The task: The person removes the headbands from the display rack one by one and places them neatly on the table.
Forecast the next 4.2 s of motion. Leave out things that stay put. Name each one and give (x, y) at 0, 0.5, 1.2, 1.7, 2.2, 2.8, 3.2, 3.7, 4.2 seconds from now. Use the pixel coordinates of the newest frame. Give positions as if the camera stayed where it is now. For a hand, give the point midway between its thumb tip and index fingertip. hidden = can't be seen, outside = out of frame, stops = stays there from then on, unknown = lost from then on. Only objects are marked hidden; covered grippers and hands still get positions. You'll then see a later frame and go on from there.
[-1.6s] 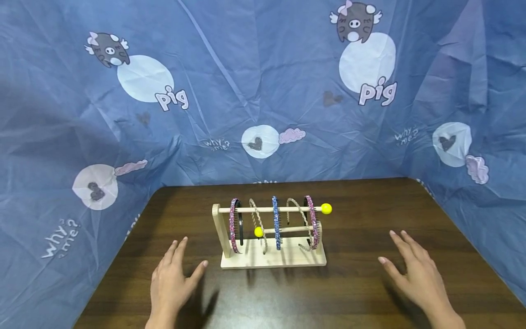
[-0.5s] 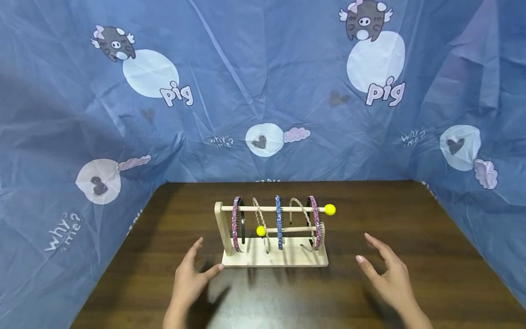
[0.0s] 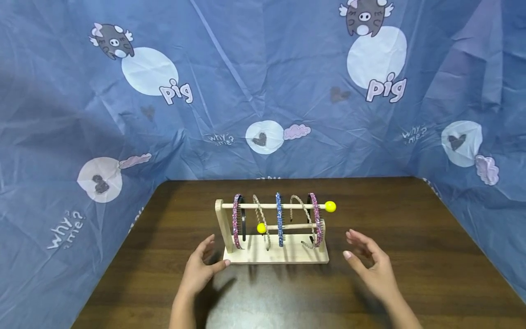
pink rhinestone headband: (316, 217) (316, 217) (316, 217) (316, 217) (319, 217) (327, 209) (332, 205) (339, 201) (352, 196)
left hand: (221, 244) (226, 242) (232, 244) (232, 246) stops
right hand: (342, 239) (329, 240) (320, 237) (316, 238) (316, 239) (321, 235) (328, 231) (334, 228) (347, 223)

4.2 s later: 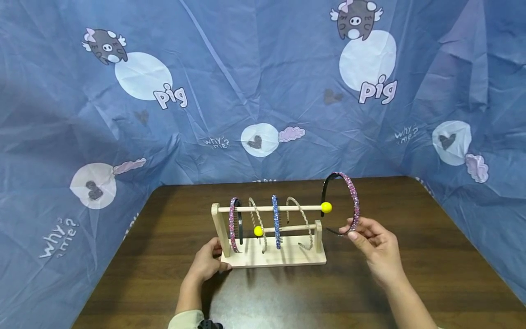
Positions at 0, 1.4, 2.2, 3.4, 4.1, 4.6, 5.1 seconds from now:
pink rhinestone headband: (347, 196) (340, 192) (334, 195) stops
thin gold twisted headband: (298, 213) (298, 213) (298, 213) (298, 213) (310, 206) (340, 193) (378, 185)
right hand: (342, 224) (329, 205) (326, 199) (308, 236) (314, 230) (337, 216) (364, 202)

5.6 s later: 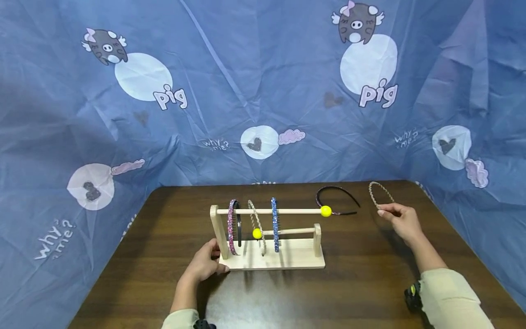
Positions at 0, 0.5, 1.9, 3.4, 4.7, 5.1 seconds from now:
thin gold twisted headband: (381, 196) (383, 198) (386, 208) stops
right hand: (370, 208) (371, 207) (355, 215) (333, 225) (286, 234) (276, 238)

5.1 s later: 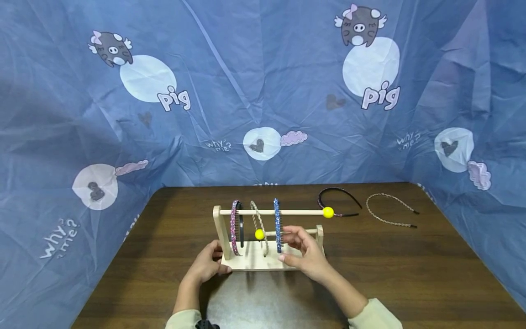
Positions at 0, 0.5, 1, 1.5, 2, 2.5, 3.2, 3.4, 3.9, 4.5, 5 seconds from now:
blue rhinestone headband: (278, 225) (282, 223) (293, 214) (310, 206) (327, 198) (344, 199) (357, 213) (358, 220) (354, 228) (349, 237) (353, 238)
right hand: (278, 239) (280, 240) (291, 232) (308, 224) (322, 216) (338, 219) (347, 232) (347, 239) (346, 244) stops

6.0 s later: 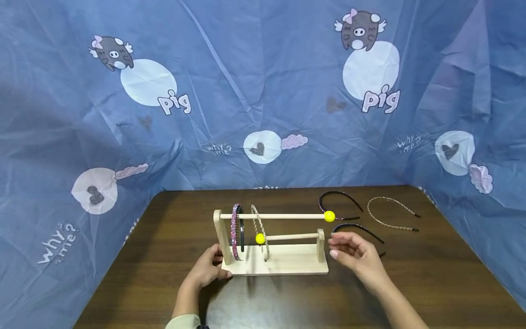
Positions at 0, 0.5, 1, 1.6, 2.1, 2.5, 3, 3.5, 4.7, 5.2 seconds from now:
gold braided headband: (259, 228) (259, 228) (259, 228) (259, 228) (260, 228) (262, 223) (284, 212) (304, 206) (369, 201) (416, 219)
right hand: (327, 241) (303, 240) (285, 240) (268, 239) (264, 242) (266, 242) (285, 236) (302, 230) (354, 228) (386, 235)

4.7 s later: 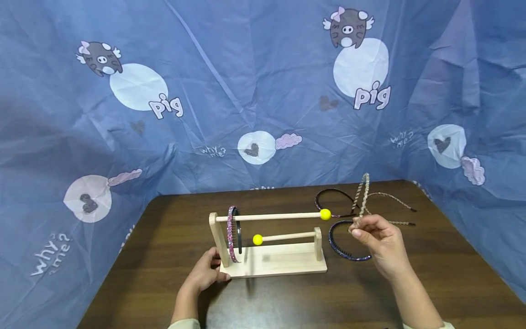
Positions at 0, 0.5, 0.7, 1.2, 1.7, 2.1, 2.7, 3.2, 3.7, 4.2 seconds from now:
gold braided headband: (362, 198) (409, 214) (417, 226) (413, 242) (407, 244) (406, 232) stops
right hand: (348, 226) (381, 231) (389, 239) (395, 255) (394, 254) (389, 241) (368, 225) (309, 239) (262, 245) (233, 249)

